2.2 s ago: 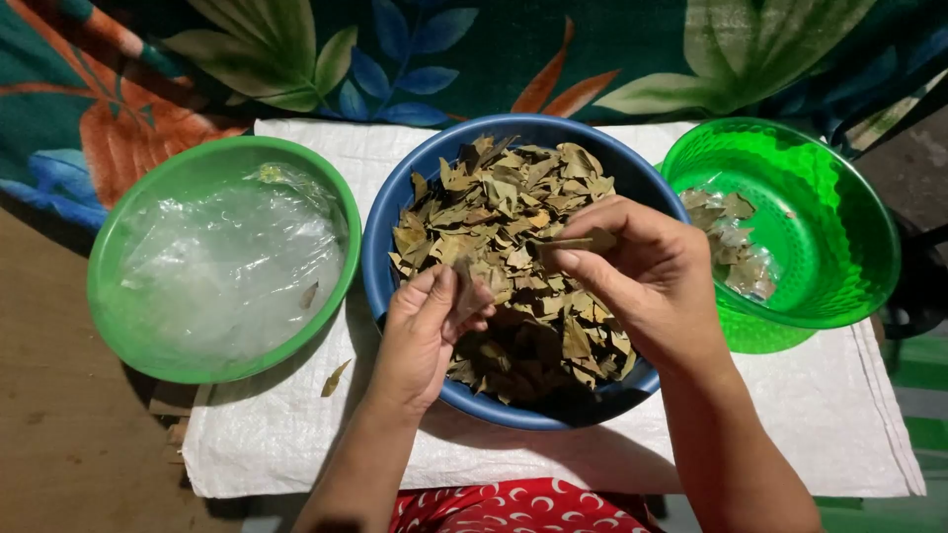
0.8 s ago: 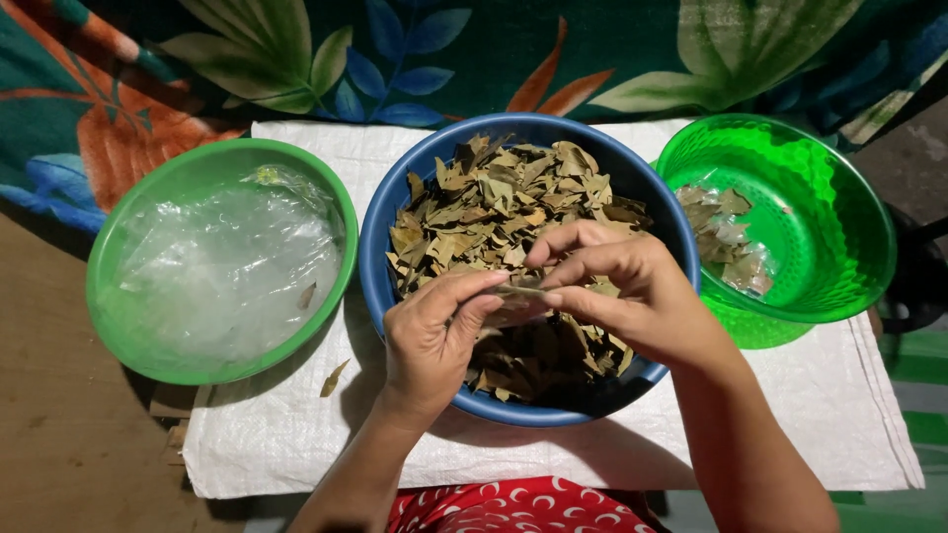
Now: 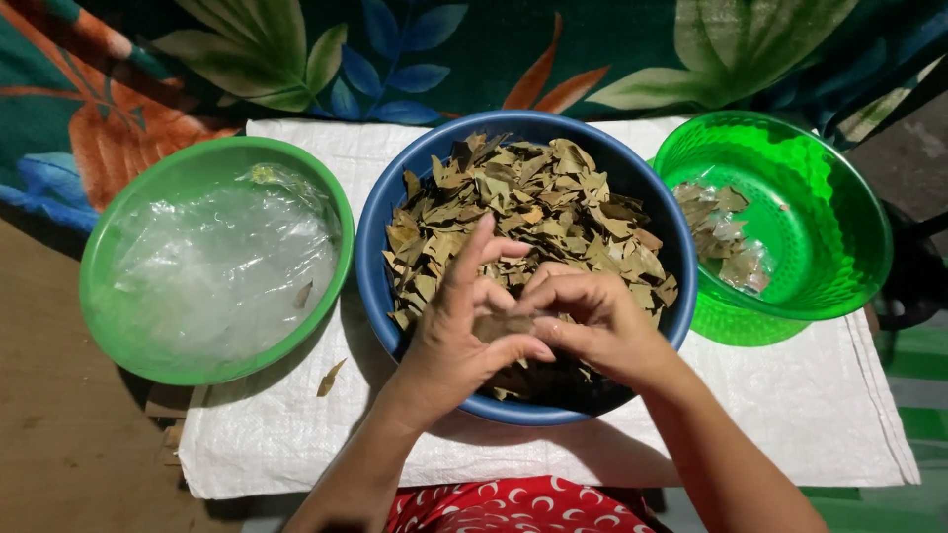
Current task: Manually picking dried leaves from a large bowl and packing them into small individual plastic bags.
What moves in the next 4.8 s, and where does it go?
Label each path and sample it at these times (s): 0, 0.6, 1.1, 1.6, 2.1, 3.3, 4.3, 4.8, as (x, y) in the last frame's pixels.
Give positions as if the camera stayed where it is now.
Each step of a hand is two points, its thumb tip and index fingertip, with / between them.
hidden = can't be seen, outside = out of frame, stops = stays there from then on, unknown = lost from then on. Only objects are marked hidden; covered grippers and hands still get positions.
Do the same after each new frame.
small clear plastic bag: (504, 324) (510, 331) (443, 272) (410, 269) (486, 294) (489, 301) (489, 309) (461, 293)
dried leaf: (504, 323) (509, 327) (443, 266) (409, 265) (476, 290) hidden hidden hidden
dried leaf: hidden hidden hidden hidden (549, 265) (541, 267) (509, 297) (532, 253)
left hand: (544, 344)/(485, 223) (526, 359)/(524, 289) (450, 278)/(443, 250) (406, 265)/(409, 251) (469, 291)/(473, 275) (477, 295)/(484, 292) (507, 306)/(511, 286) (458, 273)/(450, 263)
right hand: (525, 327)/(513, 320) (522, 336)/(532, 334) (544, 269)/(534, 248) (469, 313)/(467, 303) (555, 274)/(566, 273) (545, 273)/(559, 262) (519, 301)/(513, 292) (540, 259)/(547, 240)

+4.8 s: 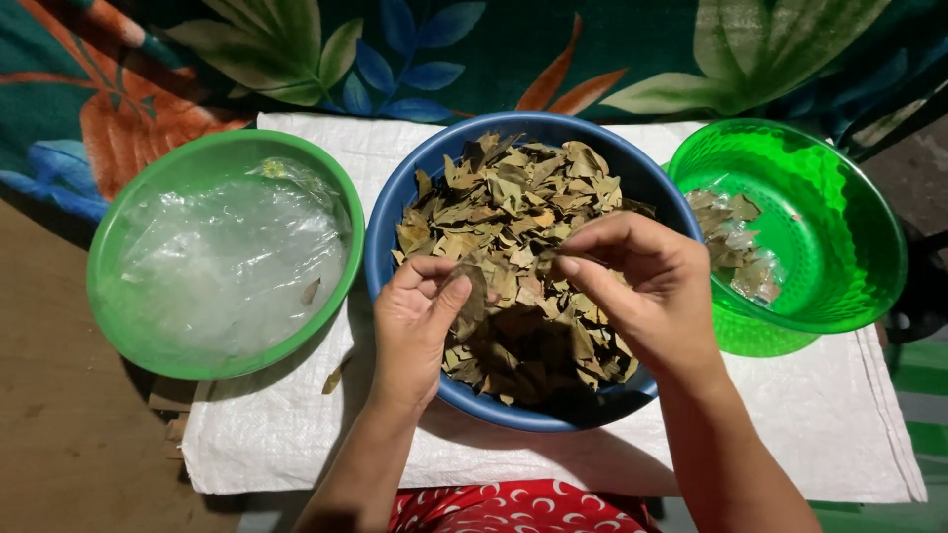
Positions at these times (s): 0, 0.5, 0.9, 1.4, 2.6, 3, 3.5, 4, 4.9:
small clear plastic bag: (474, 296) (485, 305) (481, 312) (477, 315) (515, 318) (514, 313) (510, 320) (491, 318) (420, 254)
dried leaf: (550, 259) (524, 265) (542, 253) (510, 272) (519, 311) (512, 309) hidden hidden hidden
left hand: (472, 277)/(463, 266) (478, 286)/(474, 278) (475, 288)/(479, 293) (463, 285)/(470, 297) (526, 329)/(504, 266) (525, 325)/(506, 268) (520, 331)/(527, 286) (520, 331)/(510, 270) (408, 257)/(406, 251)
right hand: (557, 265)/(565, 247) (530, 266)/(527, 262) (548, 257)/(553, 256) (514, 276)/(526, 278) (532, 314)/(543, 301) (538, 307)/(539, 301) (508, 329)/(525, 320) (517, 311)/(519, 308) (454, 289)/(451, 290)

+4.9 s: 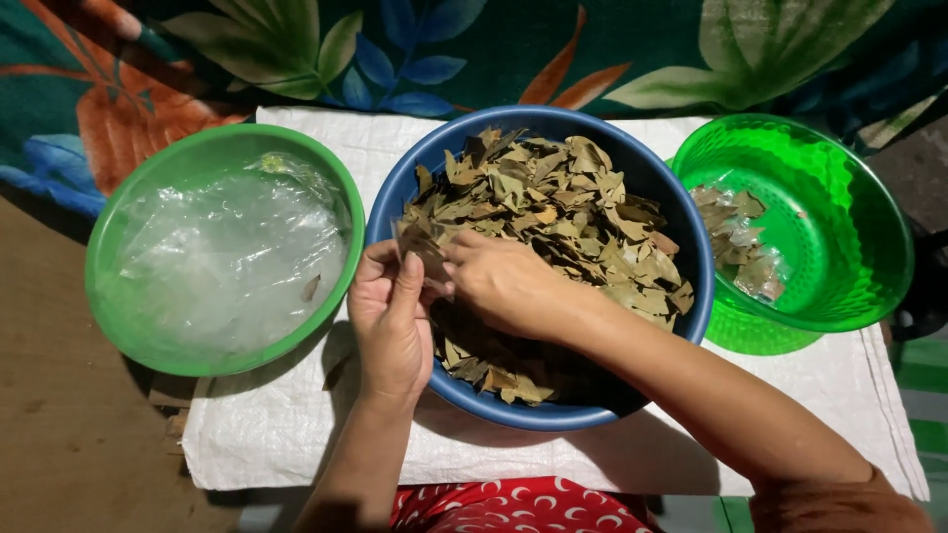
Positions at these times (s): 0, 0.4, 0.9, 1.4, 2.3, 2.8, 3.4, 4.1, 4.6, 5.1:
small clear plastic bag: (422, 252) (468, 277) (493, 278) (502, 287) (503, 285) (503, 290) (501, 291) (498, 300) (503, 297) (509, 318)
dried leaf: hidden (505, 265) (570, 243) (589, 214) (527, 254) (508, 270) (499, 275) hidden hidden hidden
left hand: (410, 254)/(408, 248) (455, 271)/(451, 261) (472, 266)/(480, 270) (479, 278)/(483, 269) (485, 282)/(487, 274) (488, 289)/(491, 273) (486, 281)/(489, 267) (493, 285)/(500, 285) (510, 303)/(504, 266) (541, 330)/(491, 240)
right hand: (457, 287)/(453, 288) (513, 281)/(515, 273) (559, 269)/(553, 191) (608, 212)/(582, 215) (545, 250)/(557, 244) (514, 266)/(528, 263) (513, 275)/(506, 285) (499, 315)/(472, 307) (536, 298)/(493, 287) (518, 332)/(498, 349)

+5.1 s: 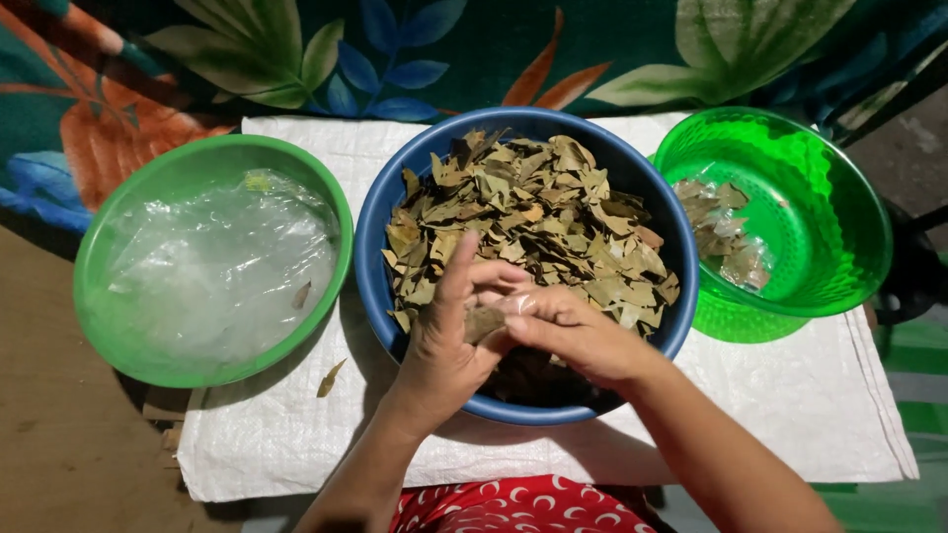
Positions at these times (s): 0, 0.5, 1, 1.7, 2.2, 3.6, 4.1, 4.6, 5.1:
small clear plastic bag: (490, 317) (477, 302) (477, 307) (492, 288) (485, 284) (513, 306) stops
dried leaf: hidden hidden hidden hidden hidden (550, 288) (543, 284) (513, 301) (508, 293)
left hand: (524, 328)/(468, 241) (508, 302)/(503, 272) (505, 303)/(514, 271) (510, 297)/(496, 233) (478, 286)/(483, 279) (512, 320)/(510, 281) (507, 317)/(505, 275) (518, 321)/(516, 279) (508, 312)/(505, 296)
right hand: (500, 331)/(481, 348) (518, 294)/(477, 302) (513, 299)/(472, 310) (526, 289)/(515, 284) (577, 302)/(578, 293) (571, 289)/(571, 285) (568, 284)/(572, 278) (525, 316)/(525, 310) (548, 296)/(524, 280)

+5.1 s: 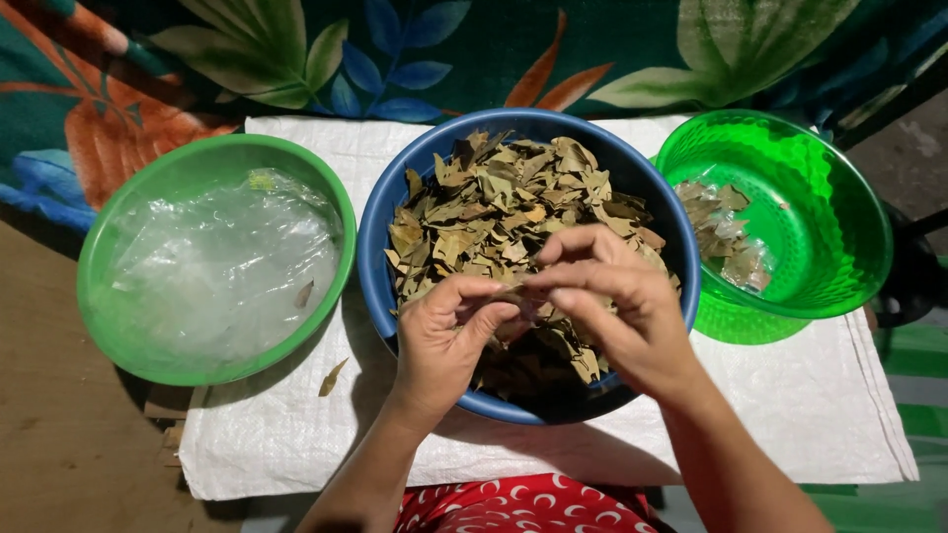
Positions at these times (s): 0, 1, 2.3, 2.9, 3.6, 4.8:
small clear plastic bag: (512, 301) (524, 309) (714, 211) stops
small clear plastic bag: hidden hidden hidden hidden (268, 242) (177, 183)
dried leaf: hidden hidden hidden (513, 280) (548, 281) (555, 282)
left hand: (512, 309)/(509, 293) (508, 294)/(524, 291) (454, 306)/(466, 291) (312, 250)/(311, 236) (271, 237)/(263, 239) (153, 171)/(153, 166)
right hand: (552, 293)/(529, 277) (516, 312)/(522, 296) (520, 324)/(504, 300) (536, 295)/(516, 294) (560, 304)/(543, 280) (569, 295)/(559, 288)

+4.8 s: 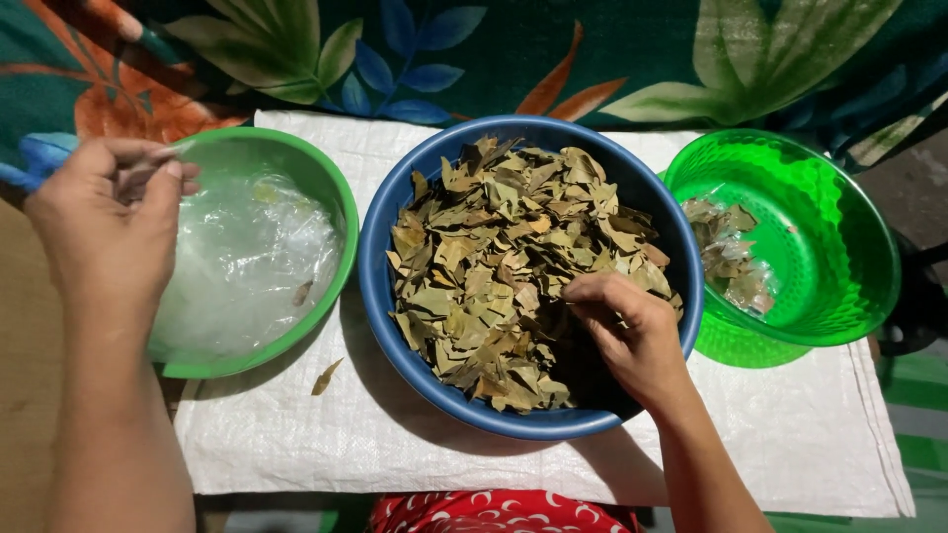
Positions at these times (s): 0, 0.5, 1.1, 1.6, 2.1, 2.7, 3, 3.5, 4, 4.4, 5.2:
small clear plastic bag: (190, 175) (442, 266) (510, 265) (523, 273) (530, 287) (542, 290) (547, 287) (561, 295) (548, 288) (539, 285) (497, 287)
dried leaf: (564, 296) (556, 290) (527, 304) (612, 272) (579, 254) (557, 285) (550, 284) (554, 287) (539, 284) (531, 274) (491, 278)
left hand: (167, 162)/(168, 156) (434, 259)/(442, 213) (505, 260)/(512, 258) (515, 268)/(525, 277) (513, 297)/(523, 276) (544, 312)/(531, 259) (548, 314)/(529, 233) (542, 305)/(529, 229) (537, 298)/(527, 226) (543, 286)/(533, 252) (486, 291)/(479, 268)
right hand: (578, 310)/(569, 302) (588, 312)/(546, 286) (539, 323)/(505, 310) (620, 285)/(623, 262) (596, 252)/(604, 255) (577, 293)/(579, 244) (569, 289)/(569, 287) (567, 294)/(575, 300) (555, 291)/(556, 292) (557, 287)/(563, 293) (634, 306)/(635, 295)

